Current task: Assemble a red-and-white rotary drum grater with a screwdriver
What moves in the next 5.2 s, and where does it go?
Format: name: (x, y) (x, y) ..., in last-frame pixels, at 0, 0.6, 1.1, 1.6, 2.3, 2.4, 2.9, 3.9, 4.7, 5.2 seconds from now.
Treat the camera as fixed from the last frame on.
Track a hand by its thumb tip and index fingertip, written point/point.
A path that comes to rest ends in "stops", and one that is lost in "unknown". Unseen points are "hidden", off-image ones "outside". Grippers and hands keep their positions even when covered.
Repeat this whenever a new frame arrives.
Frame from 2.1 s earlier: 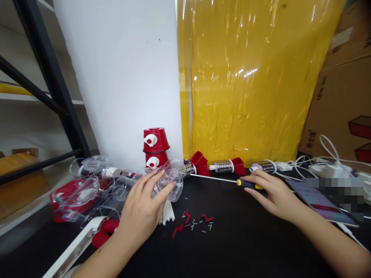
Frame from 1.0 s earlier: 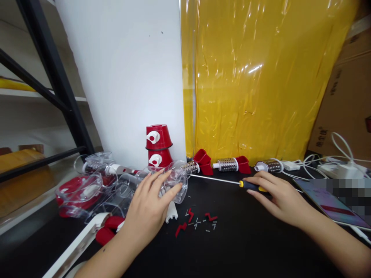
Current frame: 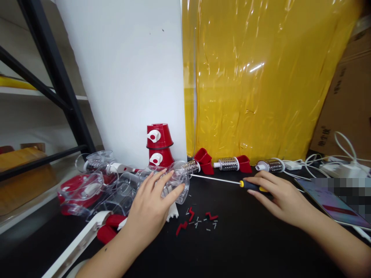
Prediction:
black and yellow screwdriver: (239, 183) (238, 184) (236, 176) (236, 177) (237, 176) (238, 177) (238, 178) (241, 177) stops
clear plastic grater housing: (172, 184) (171, 185) (171, 185) (170, 185) (172, 187) (172, 186) (173, 189) (175, 191) stops
left hand: (163, 195)/(181, 186) (163, 196)/(181, 186) (166, 195)/(180, 185) (165, 195)/(180, 186) (166, 197)/(182, 188) (167, 197)/(182, 189) (167, 199)/(183, 189) (170, 201)/(187, 190) stops
right hand: (253, 192)/(244, 182) (263, 188)/(257, 177) (266, 176)/(258, 168) (271, 174)/(260, 169) (271, 173)/(268, 165) (271, 171)/(265, 165) (273, 172)/(263, 166) (275, 169)/(266, 166) (273, 170)/(270, 164) (272, 172)/(265, 167)

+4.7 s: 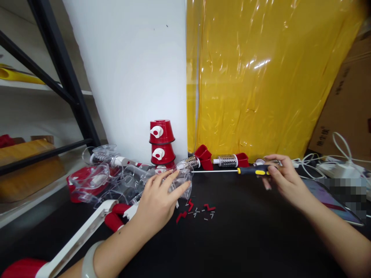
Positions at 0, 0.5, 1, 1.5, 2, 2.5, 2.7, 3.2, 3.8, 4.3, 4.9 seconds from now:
black and yellow screwdriver: (237, 171) (238, 173) (237, 174) (238, 174) (238, 172) (242, 170) (252, 168) (266, 162) (264, 168) (262, 170) (258, 173)
clear plastic grater housing: (175, 184) (176, 185) (175, 184) (175, 184) (175, 180) (176, 179) (175, 179) (181, 167) (206, 162) stops
left hand: (171, 192)/(188, 184) (172, 193)/(188, 184) (170, 192)/(187, 183) (170, 193)/(188, 185) (170, 191)/(188, 184) (171, 191)/(189, 184) (172, 190)/(189, 185) (180, 180)/(168, 165) (207, 169)/(197, 155) (192, 169)/(185, 157) (186, 189)/(187, 194)
right hand: (267, 166)/(266, 161) (266, 168)/(261, 164) (263, 173)/(260, 172) (263, 172)/(262, 174) (265, 169)/(262, 173) (271, 165)/(265, 168) (281, 161)/(274, 164) (299, 155)/(298, 161) (292, 157)/(290, 161) (288, 158)/(287, 162) (282, 159)/(282, 165)

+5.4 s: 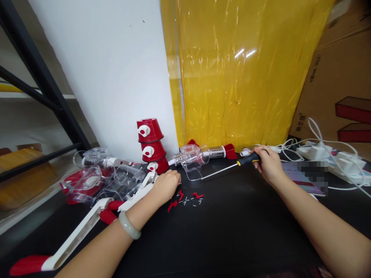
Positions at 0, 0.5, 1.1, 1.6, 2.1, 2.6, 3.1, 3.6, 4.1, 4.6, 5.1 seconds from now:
black and yellow screwdriver: (236, 164) (230, 165) (228, 167) (227, 167) (225, 167) (224, 167) (226, 167) (233, 163) (248, 156) (240, 160) (238, 162)
clear plastic grater housing: (192, 157) (192, 157) (192, 157) (192, 157) (192, 157) (192, 157) (192, 157) (193, 156) (172, 169) (170, 175) (172, 177)
small metal screw: (180, 183) (185, 182) (186, 183) (187, 183) (186, 182) (184, 180) (187, 181) (193, 179) (197, 164) (194, 173) (194, 174)
left hand: (178, 181)/(178, 185) (181, 182)/(182, 184) (182, 182)/(183, 185) (182, 183)/(183, 185) (180, 182)/(182, 184) (179, 181)/(180, 182) (178, 176)/(177, 170) (195, 163)/(178, 143) (171, 178)/(168, 158) (172, 184)/(170, 162) (175, 184)/(172, 163)
right hand: (254, 149)/(253, 153) (249, 151)/(249, 155) (247, 152)/(246, 156) (246, 152)/(245, 157) (244, 152)/(243, 157) (242, 152)/(241, 157) (244, 151)/(244, 156) (255, 146)/(252, 152) (275, 141)/(271, 148) (263, 146)/(260, 152) (261, 146)/(259, 152)

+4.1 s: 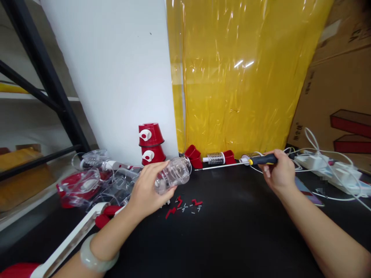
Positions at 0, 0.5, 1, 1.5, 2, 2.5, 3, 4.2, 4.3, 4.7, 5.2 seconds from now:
black and yellow screwdriver: (248, 163) (239, 167) (238, 169) (238, 168) (236, 169) (230, 167) (230, 168) stops
clear plastic grater housing: (172, 175) (170, 181) (172, 182) (174, 181) (175, 181) (172, 180) (173, 180) stops
small metal screw: (197, 170) (194, 178) (194, 180) (194, 180) hidden hidden hidden hidden hidden hidden hidden
left hand: (171, 183)/(169, 163) (172, 189)/(171, 167) (174, 190)/(173, 169) (174, 190)/(174, 168) (175, 190)/(174, 169) (173, 187)/(173, 167) (173, 189)/(173, 168) (175, 192)/(176, 171) stops
right hand: (274, 150)/(270, 157) (262, 154)/(259, 160) (261, 154)/(258, 160) (261, 153)/(259, 159) (259, 152)/(256, 158) (254, 156)/(251, 156) (251, 157)/(248, 152) (253, 159)/(252, 152) (252, 157)/(252, 153) (252, 157)/(250, 153) (250, 158)/(249, 153)

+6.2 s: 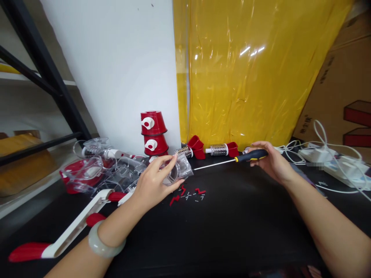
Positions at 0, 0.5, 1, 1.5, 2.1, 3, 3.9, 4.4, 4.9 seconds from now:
black and yellow screwdriver: (234, 160) (233, 163) (226, 163) (227, 162) (228, 163) (225, 164) (225, 165) (225, 166) (244, 156)
clear plastic grater housing: (176, 170) (176, 174) (173, 170) (176, 173) (177, 174) hidden hidden (167, 175) (191, 163)
left hand: (180, 178)/(179, 156) (179, 182)/(182, 162) (176, 178)/(182, 160) (177, 181)/(183, 164) (179, 181)/(184, 164) unknown
right hand: (264, 144)/(257, 146) (257, 148)/(255, 145) (245, 155)/(245, 152) (249, 152)/(247, 151) (249, 150)/(247, 149) (247, 150)/(241, 153) (245, 156)/(241, 155) (244, 155)/(239, 157) (265, 142)/(258, 146)

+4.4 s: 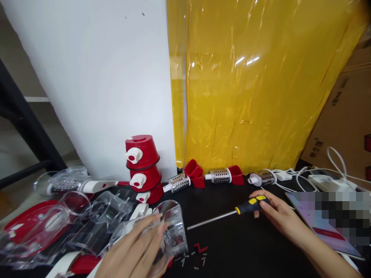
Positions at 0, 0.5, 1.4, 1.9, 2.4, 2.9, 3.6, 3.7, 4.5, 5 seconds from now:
black and yellow screwdriver: (234, 212) (258, 199) (256, 211) (255, 210) (249, 204) (244, 203) (231, 227) (231, 228) stops
clear plastic grater housing: (159, 236) (191, 208) (224, 178) (228, 176) (230, 179) stops
right hand: (259, 201)/(251, 198) (285, 185)/(275, 188) (277, 188)/(274, 195) (276, 188)/(273, 194) (273, 188)/(269, 193) (270, 202)/(268, 199) (252, 243)/(251, 230) (252, 244)/(250, 230) (252, 252)/(250, 237) (252, 250)/(251, 237)

